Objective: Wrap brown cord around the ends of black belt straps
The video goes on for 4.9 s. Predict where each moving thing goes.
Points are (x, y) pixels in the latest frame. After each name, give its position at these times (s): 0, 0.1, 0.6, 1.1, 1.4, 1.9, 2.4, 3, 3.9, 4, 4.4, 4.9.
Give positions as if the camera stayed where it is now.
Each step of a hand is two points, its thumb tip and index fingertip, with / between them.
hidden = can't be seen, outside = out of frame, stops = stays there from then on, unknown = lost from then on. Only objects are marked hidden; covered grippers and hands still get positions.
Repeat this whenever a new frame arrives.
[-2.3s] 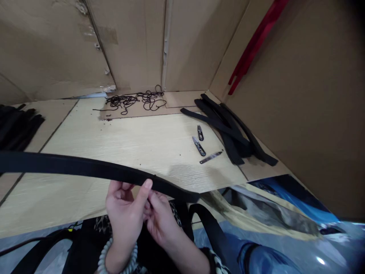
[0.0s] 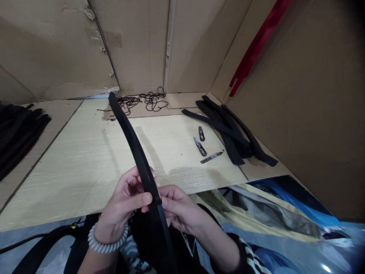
black belt strap: (147, 179) (149, 175) (157, 177) (182, 153) (187, 153) (182, 151) (170, 150) (179, 155) (184, 153) (188, 156) (176, 151) (186, 151)
brown cord: (157, 202) (160, 203) (162, 218) (165, 177) (166, 182) (165, 189) (163, 177) (168, 190) (167, 190) (167, 192) (166, 184) (169, 187)
left hand: (157, 190)/(154, 175) (158, 192)/(155, 178) (167, 207)/(179, 189) (162, 180)/(170, 185) (163, 183)/(171, 197) (158, 182)/(159, 217) (159, 175)/(163, 195) (159, 180)/(169, 212) (159, 176)/(170, 211) (157, 178)/(165, 221) (158, 177)/(170, 204) (159, 175)/(170, 213)
right hand: (159, 201)/(157, 210) (159, 203)/(152, 210) (161, 226)/(159, 220) (167, 175)/(176, 186) (166, 182)/(163, 177) (165, 186)/(165, 179) (166, 173)/(170, 178) (168, 188)/(164, 181) (170, 190)/(162, 186) (172, 196)/(164, 190) (169, 183)/(167, 172) (172, 190)/(171, 189)

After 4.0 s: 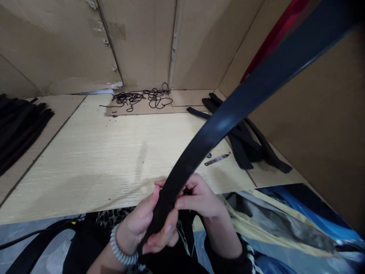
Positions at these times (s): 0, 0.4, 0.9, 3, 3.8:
black belt strap: (191, 158) (178, 153) (189, 153) (184, 155) (198, 155)
brown cord: (167, 198) (166, 188) (168, 192) (173, 186) (175, 192)
left hand: (157, 181)/(162, 229) (158, 181)/(169, 211) (159, 178)/(169, 220) (164, 186)/(175, 187) (164, 192)/(174, 226)
right hand: (171, 205)/(163, 195) (169, 189)/(167, 175) (171, 197)/(170, 194) (178, 184)/(165, 180) (180, 200)/(166, 185)

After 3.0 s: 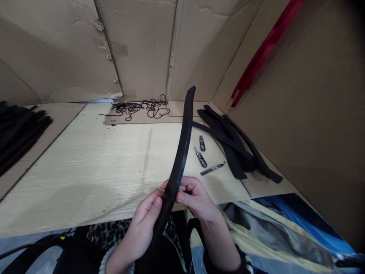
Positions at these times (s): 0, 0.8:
black belt strap: (179, 165) (193, 166)
left hand: (160, 196)/(171, 197) (159, 203)/(168, 238)
right hand: (173, 194)/(161, 190) (174, 210)/(161, 196)

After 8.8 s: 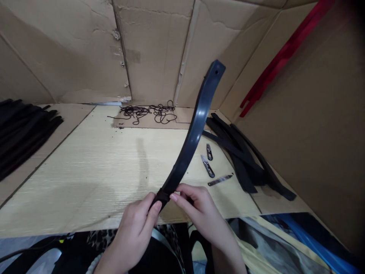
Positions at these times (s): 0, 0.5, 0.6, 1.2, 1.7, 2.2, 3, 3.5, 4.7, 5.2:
black belt strap: (181, 165) (181, 172) (180, 172) (187, 168) (214, 180) (198, 177) (211, 179) (210, 182) (221, 193) (216, 184)
brown cord: (164, 196) (166, 211) (166, 209) (166, 198) (173, 202) (183, 196) (191, 201) (192, 200) (199, 213) (195, 199)
left hand: (161, 201)/(157, 219) (161, 208)/(165, 232) (162, 208)/(166, 232) (163, 203)/(166, 220) (171, 212)/(167, 210) (172, 217)/(168, 205) (163, 215)/(166, 223) (167, 220)/(170, 217) (170, 232)/(174, 227) (157, 213)/(154, 224)
right hand: (168, 192)/(174, 207) (169, 207)/(154, 193) (171, 208)/(153, 197) (170, 192)/(173, 197) (176, 189)/(180, 194) (183, 178)/(185, 181) (194, 180)/(191, 185) (199, 179)/(196, 183) (211, 177)/(209, 184) (210, 175)/(203, 181)

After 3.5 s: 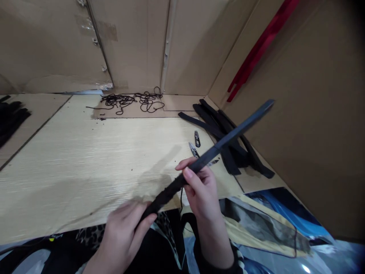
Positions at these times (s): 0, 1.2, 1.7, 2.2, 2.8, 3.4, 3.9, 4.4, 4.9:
black belt strap: (194, 168) (205, 178) (200, 169) (193, 166) (194, 167) (191, 163) (193, 166) (189, 167) (186, 164)
brown cord: (174, 188) (181, 200) (177, 187) (174, 183) (179, 188) (175, 183) (179, 188) (179, 188) (172, 185)
left hand: (151, 210)/(154, 206) (154, 221)/(159, 215) (141, 204)/(138, 215) (148, 211)/(149, 214) (150, 218)/(143, 229) (156, 229)/(150, 229) (148, 215)/(153, 232) (147, 218)/(156, 252) (146, 213)/(151, 235)
right hand: (181, 166)/(178, 170) (193, 163)/(192, 170) (193, 160)/(186, 168) (194, 158)/(189, 160) (190, 160)/(189, 167) (186, 159)/(180, 160) (191, 161)/(185, 159) (192, 163)/(185, 162) (185, 164)/(179, 156)

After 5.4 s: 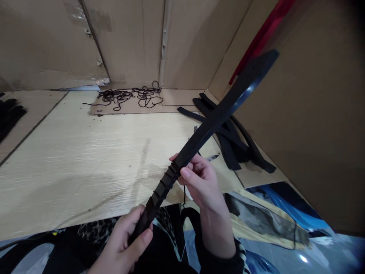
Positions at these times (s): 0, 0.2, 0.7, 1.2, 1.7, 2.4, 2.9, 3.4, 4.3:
black belt strap: (182, 158) (184, 158) (179, 162) (187, 165) (185, 172) (171, 166) (157, 165) (97, 243) (110, 134)
brown cord: (167, 181) (167, 181) (156, 193) (156, 200) (158, 208) (162, 200) (158, 203) (192, 212) (117, 190)
right hand: (177, 168)/(170, 160) (178, 171)/(172, 167) (160, 193)/(158, 182) (164, 204)/(153, 187) (163, 216)/(151, 201) (163, 200)/(163, 205) (169, 200)/(171, 211) (215, 205)/(230, 212) (163, 259)/(154, 268)

